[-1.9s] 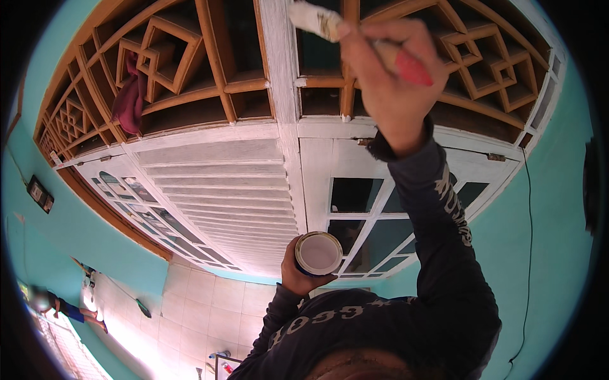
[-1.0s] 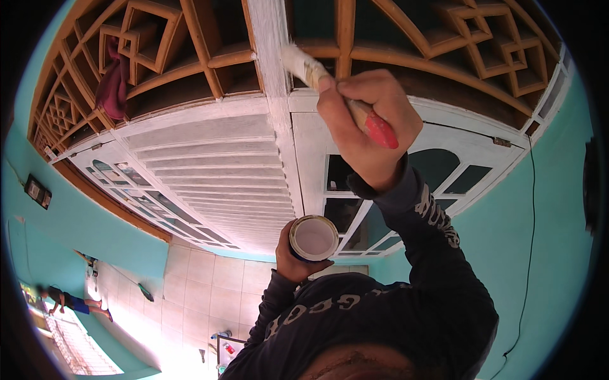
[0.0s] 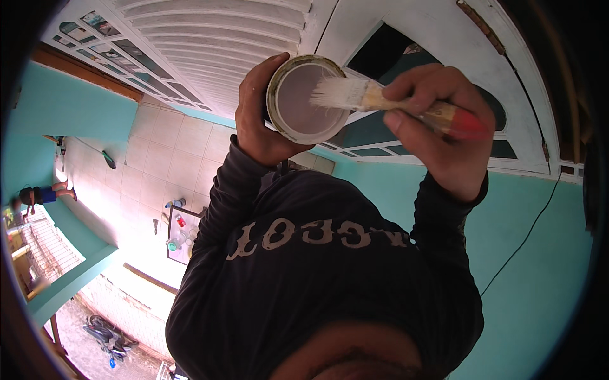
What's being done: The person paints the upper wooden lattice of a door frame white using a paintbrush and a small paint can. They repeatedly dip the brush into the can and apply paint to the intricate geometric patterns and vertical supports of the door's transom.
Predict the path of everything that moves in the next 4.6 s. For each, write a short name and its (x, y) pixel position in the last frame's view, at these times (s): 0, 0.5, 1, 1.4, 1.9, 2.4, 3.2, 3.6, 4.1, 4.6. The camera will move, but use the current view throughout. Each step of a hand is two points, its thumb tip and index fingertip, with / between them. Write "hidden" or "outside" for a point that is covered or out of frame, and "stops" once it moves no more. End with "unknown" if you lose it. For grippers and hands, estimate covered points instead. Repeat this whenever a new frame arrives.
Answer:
paintbrush with red-tipped wooden handle: (392, 102) (327, 121) (327, 121) (342, 125) (344, 112) (379, 90) (426, 79) outside hidden hidden
small blue can of white paint: (307, 100) (306, 111) (309, 110) (315, 104) (317, 105) (310, 93) (337, 60) (313, 81) (299, 93) (305, 98)
left hand: (323, 131)/(283, 58) (326, 148)/(281, 71) (334, 146)/(286, 69) (325, 134)/(293, 68) (326, 131)/(298, 65) (326, 125)/(286, 60) (358, 110)/(314, 17) (335, 123)/(292, 44) (320, 131)/(281, 61) (324, 135)/(289, 66)
right hand: (393, 120)/(410, 106) (324, 130)/(326, 117) (330, 132)/(328, 120) (344, 149)/(335, 128) (349, 138)/(348, 134) (401, 95)/(400, 82) (463, 99)/(449, 85) outside unknown

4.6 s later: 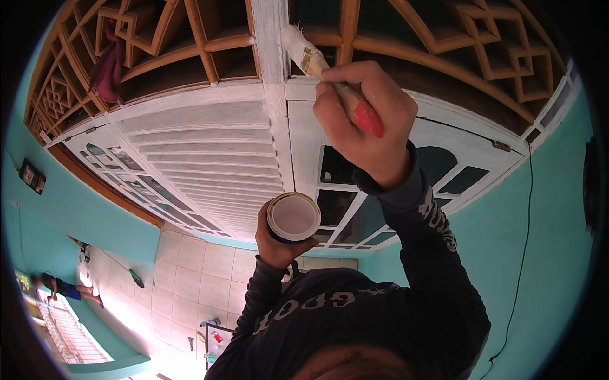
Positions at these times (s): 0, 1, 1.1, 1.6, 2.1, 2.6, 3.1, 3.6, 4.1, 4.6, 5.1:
paintbrush with red-tipped wooden handle: (331, 80) (324, 106) (324, 121) (322, 120) (384, 148) (376, 199) (337, 221) (334, 224) (330, 224) (325, 224) (322, 216)
small blue can of white paint: (293, 218) (288, 220) (287, 221) (290, 220) (298, 215) (309, 203) (314, 218) (313, 219) (311, 221) stops
left hand: (315, 240)/(275, 198) (311, 241)/(270, 201) (309, 241)/(268, 202) (312, 242)/(273, 201) (319, 239)/(280, 193) (326, 226)/(286, 177) (329, 229)/(288, 192) (329, 231)/(289, 195) (327, 234)/(284, 197) stops
right hand: (325, 89)/(333, 76) (325, 121)/(328, 112) (324, 130)/(327, 123) (321, 133)/(322, 123) (398, 165)/(400, 151) (403, 210)/(409, 190) (334, 230)/(332, 215) (330, 232)/(331, 218) (328, 226)/(328, 213) (322, 228)/(321, 214) (320, 223)/(319, 210)

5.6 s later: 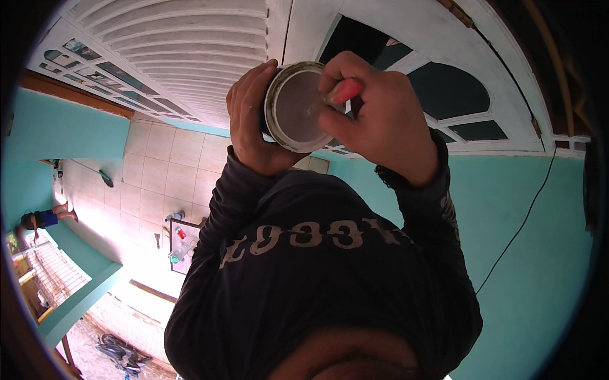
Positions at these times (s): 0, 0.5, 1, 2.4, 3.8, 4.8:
paintbrush with red-tipped wooden handle: (328, 99) (354, 99) (345, 104) (372, 106) (359, 96) (375, 111)
small blue can of white paint: (303, 106) (307, 105) (304, 104) (316, 118) (321, 111) (312, 108)
left hand: (321, 133)/(270, 69) (322, 123)/(282, 66) (316, 124)/(276, 69) (326, 137)/(293, 82) (323, 131)/(298, 77) (319, 137)/(286, 76)
right hand: (320, 117)/(324, 96) (355, 110)/(360, 89) (343, 112)/(346, 90) (374, 115)/(375, 96) (355, 93)/(368, 81) (373, 130)/(384, 115)

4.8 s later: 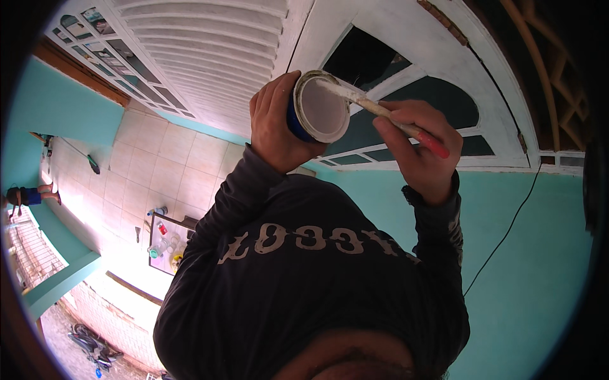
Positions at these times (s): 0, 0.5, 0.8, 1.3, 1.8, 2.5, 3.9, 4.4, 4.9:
paintbrush with red-tipped wooden handle: (379, 111) (371, 111) (349, 121) (378, 94) hidden hidden hidden hidden hidden
small blue can of white paint: (318, 106) (317, 109) (316, 105) (306, 97) (306, 95) (305, 103) (322, 36) (330, 41) (330, 41)
left hand: (320, 135)/(300, 73) (316, 138)/(300, 75) (319, 134)/(298, 69) (314, 126)/(289, 64) (321, 131)/(287, 62) (316, 134)/(288, 72) (328, 84)/outside (332, 81)/(328, 5) unknown
right hand: (375, 127)/(387, 115) (377, 132)/(380, 125) (345, 131)/(351, 118) (394, 102)/(405, 93) unknown

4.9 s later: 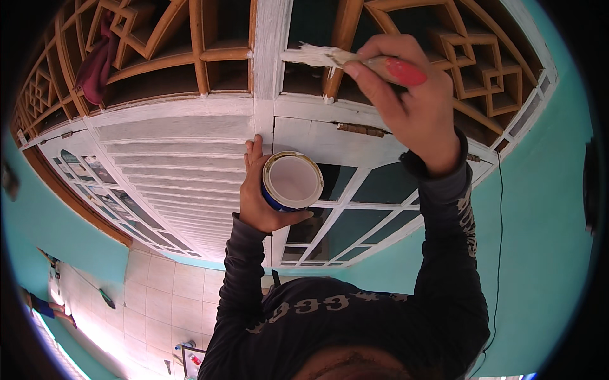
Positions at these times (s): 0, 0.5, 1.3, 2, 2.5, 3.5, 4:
paintbrush with red-tipped wooden handle: (357, 62) (380, 65) (364, 69) (332, 121) (319, 118) (315, 114) (332, 126)
small blue can of white paint: (293, 181) (293, 181) (294, 180) (295, 181) (294, 180) (278, 191) (280, 191)
right hand: (352, 77)/(357, 64) (368, 77)/(379, 57) (353, 76)/(366, 66) (332, 152)/(337, 142) (314, 148)/(317, 139) (300, 143)/(308, 131) (314, 150)/(321, 145)

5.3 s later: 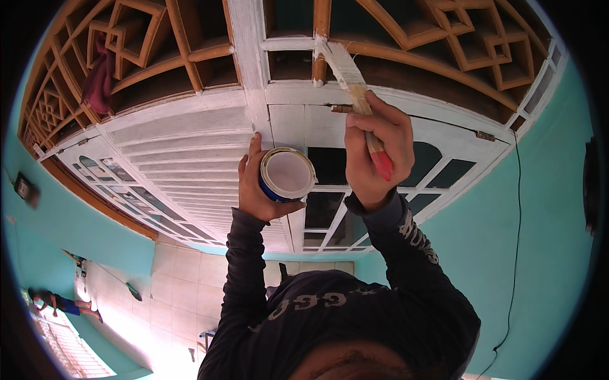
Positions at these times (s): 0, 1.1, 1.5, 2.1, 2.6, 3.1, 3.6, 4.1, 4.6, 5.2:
paintbrush with red-tipped wooden handle: (360, 103) (342, 104) (345, 103) (352, 105) (367, 110) (351, 24) (343, 10) outside outside outside
right hand: (348, 119)/(355, 116) (336, 123)/(342, 107) (345, 126)/(351, 110) (349, 122)/(359, 111) (361, 124)/(371, 108) (338, 22)/(343, 11) (326, 6)/(339, 8) outside unknown

